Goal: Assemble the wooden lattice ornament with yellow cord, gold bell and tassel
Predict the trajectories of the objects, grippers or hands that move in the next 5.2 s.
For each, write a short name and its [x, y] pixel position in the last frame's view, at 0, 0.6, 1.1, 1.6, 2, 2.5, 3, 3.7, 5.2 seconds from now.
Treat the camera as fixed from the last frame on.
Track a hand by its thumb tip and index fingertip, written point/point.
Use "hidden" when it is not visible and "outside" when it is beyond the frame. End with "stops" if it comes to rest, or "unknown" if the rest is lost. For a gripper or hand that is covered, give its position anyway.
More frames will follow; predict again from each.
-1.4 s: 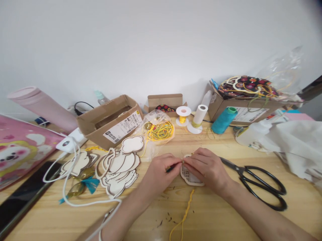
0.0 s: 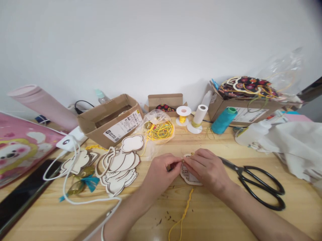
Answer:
left hand: [181, 164]/[186, 165] [181, 162]/[185, 162] [181, 163]/[184, 164] [181, 164]/[183, 166] [181, 163]/[186, 163] [184, 166]/[188, 160] [181, 163]/[184, 163] [183, 163]/[187, 163] [163, 158]/[166, 161]
right hand: [186, 163]/[186, 163] [188, 160]/[188, 161] [188, 163]/[185, 160] [188, 166]/[185, 161] [188, 164]/[187, 161] [189, 161]/[189, 162] [188, 162]/[187, 162] [188, 161]/[185, 160] [193, 192]/[195, 196]

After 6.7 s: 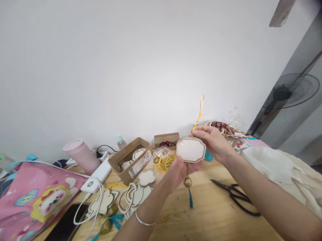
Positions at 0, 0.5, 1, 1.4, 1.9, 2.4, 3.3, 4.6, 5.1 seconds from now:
wooden lattice ornament with yellow cord: [191, 149] [189, 195] [187, 184] [187, 184] [193, 196] [195, 194] [192, 183] [188, 182] [187, 181]
gold bell with teal tassel: [188, 182] outside [195, 227] [196, 226] [196, 226] outside [209, 227] [205, 220] [205, 220]
left hand: [184, 155]/[196, 151] [206, 234]/[200, 217] outside/[202, 234] [194, 235]/[196, 226] [200, 231]/[201, 205] [197, 209]/[199, 197] [189, 193]/[193, 188] [167, 171]/[173, 167] [170, 177]/[171, 176]
right hand: [193, 133]/[192, 134] [186, 176]/[187, 179] [197, 174]/[194, 169] [233, 187]/[223, 182] [207, 227]/[200, 214] [206, 224]/[201, 220] outside [181, 170]/[178, 164] [182, 167]/[178, 163]

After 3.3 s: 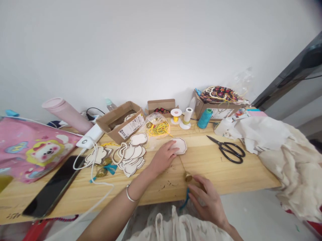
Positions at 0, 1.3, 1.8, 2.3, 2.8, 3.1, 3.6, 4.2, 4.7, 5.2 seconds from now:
left hand: [175, 153]/[179, 150] [156, 134]/[162, 131] [158, 139]/[158, 138] [167, 145]/[165, 137] [175, 157]/[175, 145] [174, 156]/[174, 144] [163, 130]/[165, 130] [162, 128]/[163, 126] [161, 124]/[163, 121] [162, 129]/[164, 127]
right hand: [194, 194]/[188, 187] [170, 135]/[168, 129] [171, 132]/[168, 129] [182, 138]/[180, 130] [175, 144]/[173, 140] [178, 138]/[174, 130] [180, 134]/[177, 133] [182, 136]/[177, 134] [181, 137]/[179, 134] [182, 136]/[180, 132]

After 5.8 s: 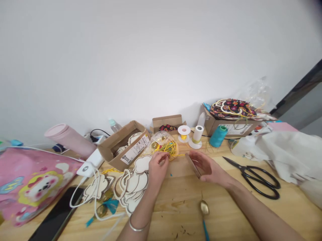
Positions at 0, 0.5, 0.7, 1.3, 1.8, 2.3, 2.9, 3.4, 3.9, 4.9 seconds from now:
wooden lattice ornament with yellow cord: [194, 165] [194, 167] [195, 163] [188, 173] stops
gold bell with teal tassel: [204, 208] [195, 180] [195, 181] [195, 188] [189, 212] stops
clear plastic bag of yellow cords: [165, 145] [165, 145] [165, 145] [165, 145] [165, 145] [165, 145] [168, 148] [168, 151] [167, 151] [169, 153]
left hand: [167, 157]/[170, 154] [167, 158]/[170, 154] [168, 159]/[171, 155] [169, 158]/[169, 153] [170, 159]/[168, 153] [156, 154]/[153, 148] [163, 160]/[166, 151] [165, 169]/[172, 162] [164, 166]/[169, 154] [158, 153]/[156, 148]
right hand: [200, 179]/[190, 150] [199, 172]/[196, 148] [201, 160]/[198, 145] [195, 193]/[190, 184] [192, 196]/[188, 188] [172, 152]/[170, 153] [179, 144]/[174, 137] [178, 147]/[176, 147] [177, 152]/[170, 153] [173, 163]/[169, 162]

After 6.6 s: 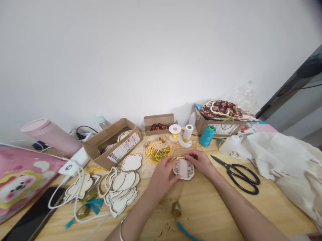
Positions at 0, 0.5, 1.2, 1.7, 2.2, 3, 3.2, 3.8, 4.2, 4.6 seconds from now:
wooden lattice ornament with yellow cord: [184, 168] [185, 170] [185, 171] [184, 170] [184, 170] [185, 171] [184, 172] [184, 172] stops
left hand: [178, 176]/[178, 161] [184, 183]/[185, 166] [182, 178]/[183, 170] [179, 175]/[182, 169] [179, 175]/[182, 169] [177, 174]/[178, 170] [177, 173]/[177, 170] [179, 173]/[182, 171] [178, 168]/[184, 172] [178, 168]/[181, 166]
right hand: [186, 156]/[185, 158] [184, 159]/[183, 161] [184, 158]/[183, 159] [189, 159]/[184, 158] [188, 164]/[182, 164] [186, 164]/[184, 164] [185, 163]/[185, 164] [185, 163]/[184, 164] [182, 165]/[178, 166] [182, 167]/[177, 166]

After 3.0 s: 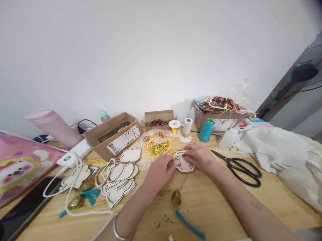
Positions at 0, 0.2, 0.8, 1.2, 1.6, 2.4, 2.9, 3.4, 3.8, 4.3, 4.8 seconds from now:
left hand: [176, 164]/[177, 162] [176, 164]/[176, 162] [178, 163]/[181, 163] [177, 156]/[183, 162] [177, 157]/[180, 156] [177, 157]/[179, 158] [175, 156]/[178, 155] [175, 156]/[174, 153] [171, 151]/[179, 161] [176, 159]/[178, 161] [175, 156]/[176, 158]
right hand: [185, 157]/[183, 157] [184, 155]/[184, 157] [184, 156]/[184, 157] [180, 155]/[177, 156] [181, 157]/[176, 156] [180, 156]/[179, 159] [181, 157]/[178, 157] [179, 158]/[177, 159] [181, 156]/[178, 156] [180, 158]/[177, 158] [182, 156]/[178, 155]

